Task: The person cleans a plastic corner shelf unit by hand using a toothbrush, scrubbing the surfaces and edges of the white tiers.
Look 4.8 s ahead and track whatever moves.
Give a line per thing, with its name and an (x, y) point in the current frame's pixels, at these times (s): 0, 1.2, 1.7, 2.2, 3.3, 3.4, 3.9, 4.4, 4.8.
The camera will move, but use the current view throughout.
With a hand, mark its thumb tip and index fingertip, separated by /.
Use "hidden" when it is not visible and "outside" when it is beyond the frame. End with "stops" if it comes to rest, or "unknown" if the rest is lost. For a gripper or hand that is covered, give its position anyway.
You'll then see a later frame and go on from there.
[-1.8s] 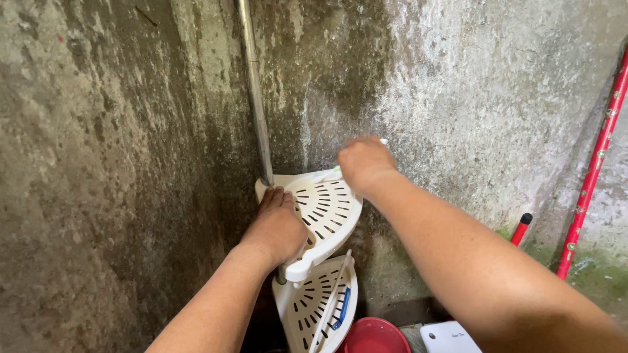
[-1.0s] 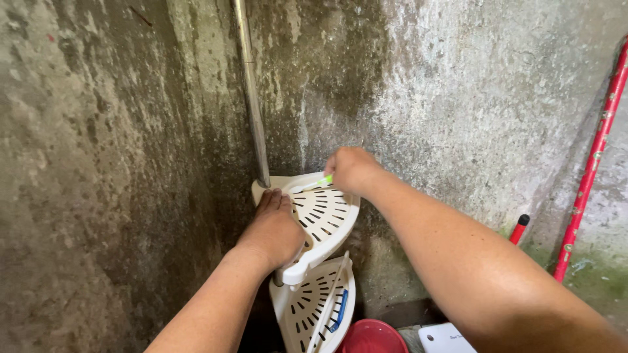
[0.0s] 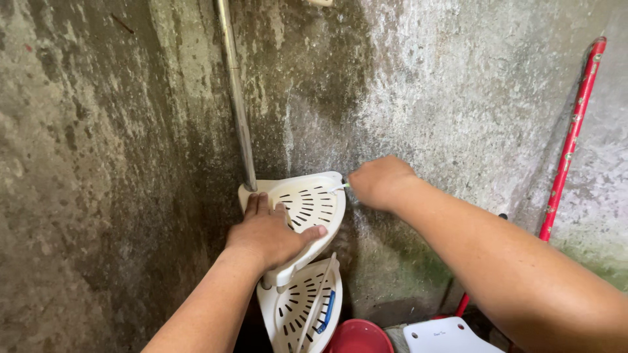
white and green toothbrush: (346, 185) (356, 189) (355, 209) (363, 220) (361, 195) (367, 205) (364, 214) (374, 225) (371, 220)
left hand: (324, 234)/(278, 204) (329, 234)/(290, 202) (325, 254)/(293, 217) (321, 249)/(294, 218) (330, 245)/(301, 212) (330, 245)/(300, 212) (331, 242)/(300, 210) (334, 240)/(292, 212) (329, 238)/(293, 211)
right hand: (364, 186)/(368, 191) (369, 200)/(355, 184) (373, 228)/(361, 211) (380, 231)/(362, 218) (365, 199)/(354, 184) (375, 215)/(364, 202) (368, 217)/(355, 203) (380, 234)/(366, 219) (374, 226)/(361, 214)

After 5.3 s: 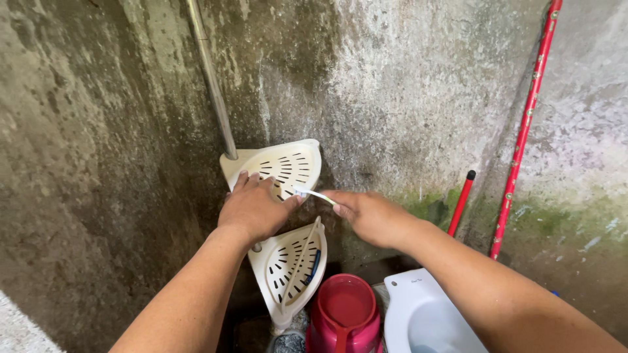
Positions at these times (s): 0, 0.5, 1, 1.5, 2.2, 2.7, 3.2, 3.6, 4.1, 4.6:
white and green toothbrush: (331, 201) (331, 185) (334, 164) (335, 195) (324, 203) (301, 211) (301, 215) (278, 220) (283, 208) (282, 217)
left hand: (299, 198)/(269, 176) (294, 202)/(267, 182) (295, 202)/(271, 182) (295, 204)/(268, 185) (279, 218)/(254, 176) (278, 214)/(242, 169) (279, 221)/(233, 168) (282, 223)/(235, 164) (283, 226)/(228, 164) (285, 231)/(234, 168)
right hand: (335, 209)/(323, 192) (338, 193)/(328, 181) (340, 169)/(331, 156) (336, 203)/(328, 183) (329, 215)/(321, 188) (315, 232)/(299, 201) (315, 231)/(302, 208) (295, 240)/(276, 209) (303, 229)/(285, 204) (297, 236)/(281, 212)

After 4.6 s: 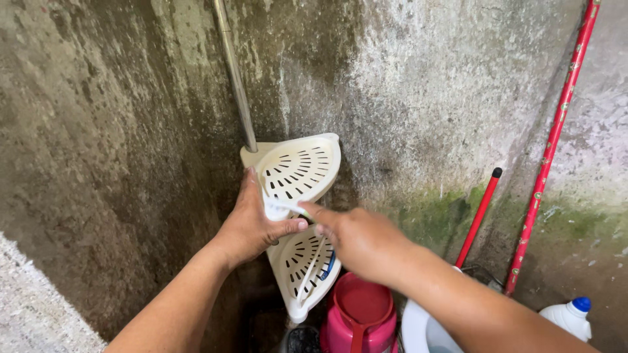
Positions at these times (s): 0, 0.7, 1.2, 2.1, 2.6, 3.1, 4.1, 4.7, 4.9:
white and green toothbrush: (303, 212) (292, 208) (299, 193) (281, 168) (280, 162) (268, 154) (287, 171) (293, 195) (287, 193)
left hand: (307, 225)/(257, 161) (299, 216)/(269, 171) (295, 210)/(272, 174) (290, 201)/(268, 169) (294, 201)/(272, 166) (294, 196)/(265, 160) (273, 184)/(252, 159) (252, 182)/(264, 177) (254, 185)/(267, 182)
right hand: (318, 231)/(303, 206) (311, 225)/(288, 203) (311, 198)/(287, 187) (289, 173)/(276, 163) (287, 168)/(279, 168) (273, 158)/(268, 160) (303, 181)/(303, 181) (308, 202)/(309, 204) (311, 200)/(309, 200)

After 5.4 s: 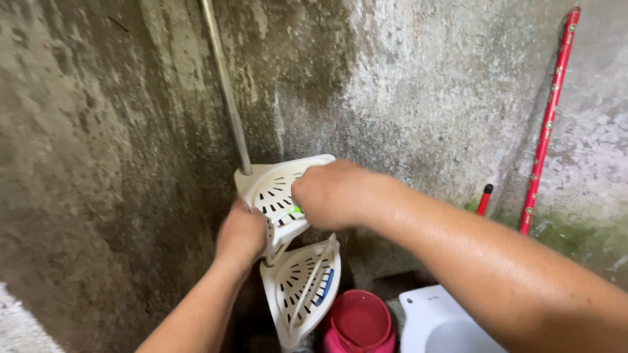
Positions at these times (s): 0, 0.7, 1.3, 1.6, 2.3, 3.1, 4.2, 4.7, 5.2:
white and green toothbrush: (295, 210) (326, 190) (311, 204) (332, 192) (309, 206) (305, 209) (343, 178) (343, 170) (339, 161)
left hand: (259, 210)/(253, 198) (280, 198)/(269, 181) (289, 189)/(278, 175) (288, 187)/(278, 173) (288, 183)/(278, 173) (292, 180)/(281, 174) (296, 194)/(285, 176) (302, 198)/(291, 179) (302, 196)/(291, 179)
right hand: (319, 210)/(316, 209) (346, 186)/(343, 191) (327, 204)/(318, 206) (355, 186)/(338, 188) (334, 201)/(327, 206) (328, 208)/(312, 208) (359, 173)/(346, 176) (358, 161)/(357, 159) (351, 155)/(351, 155)

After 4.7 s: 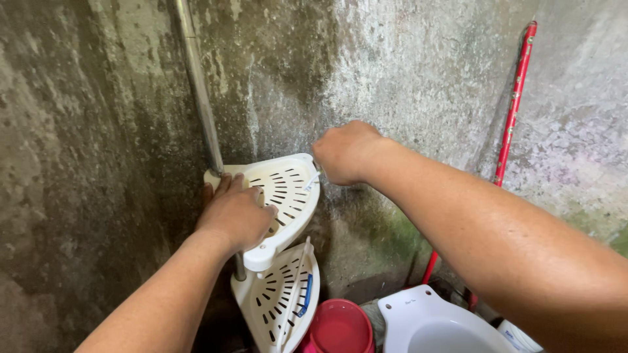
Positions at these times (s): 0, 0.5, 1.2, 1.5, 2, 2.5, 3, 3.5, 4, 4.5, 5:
white and green toothbrush: (319, 175) (312, 164) (320, 168) (306, 158) (270, 161) (287, 157) (281, 156) (287, 155) (298, 154) (281, 150) (295, 158)
left hand: (272, 207)/(257, 186) (273, 205)/(258, 186) (271, 203)/(253, 182) (267, 201)/(244, 173) (266, 204)/(237, 168) (267, 205)/(237, 169) (268, 203)/(237, 169) (267, 204)/(240, 170) (268, 201)/(239, 169) (244, 199)/(230, 163) (242, 199)/(230, 165)
right hand: (337, 164)/(334, 162) (327, 158)/(325, 158) (342, 161)/(343, 163) (320, 147)/(321, 143) (281, 152)/(279, 155) (295, 164)/(283, 159) (292, 159)/(280, 152) (298, 162)/(298, 156) (315, 150)/(315, 148) (293, 143)/(298, 144) (308, 153)/(310, 151)

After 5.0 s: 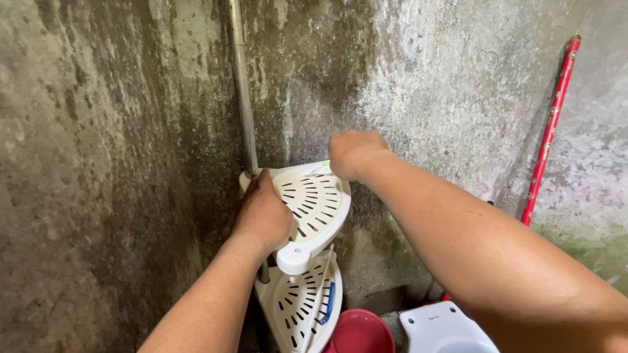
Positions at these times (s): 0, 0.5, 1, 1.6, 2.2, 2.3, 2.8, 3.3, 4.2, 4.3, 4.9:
white and green toothbrush: (325, 165) (299, 180) hidden hidden (283, 189) (284, 191) (289, 200) (295, 210) (325, 190) (321, 193) (310, 198)
left hand: (272, 202)/(261, 169) (258, 204)/(251, 169) (251, 198)/(245, 165) (259, 194)/(256, 161) (264, 174)/(261, 169) (254, 167)/(260, 167) (240, 161)/(254, 169) (251, 163)/(261, 168) (267, 209)/(266, 174) stops
right hand: (338, 161)/(340, 158) (318, 207)/(316, 204) (302, 211)/(306, 211) (308, 217)/(309, 215) (303, 202)/(305, 207) (301, 202)/(303, 203) (306, 204)/(309, 205) (304, 219)/(296, 218) (338, 196)/(326, 188) (335, 199)/(320, 191) (324, 202)/(312, 194)

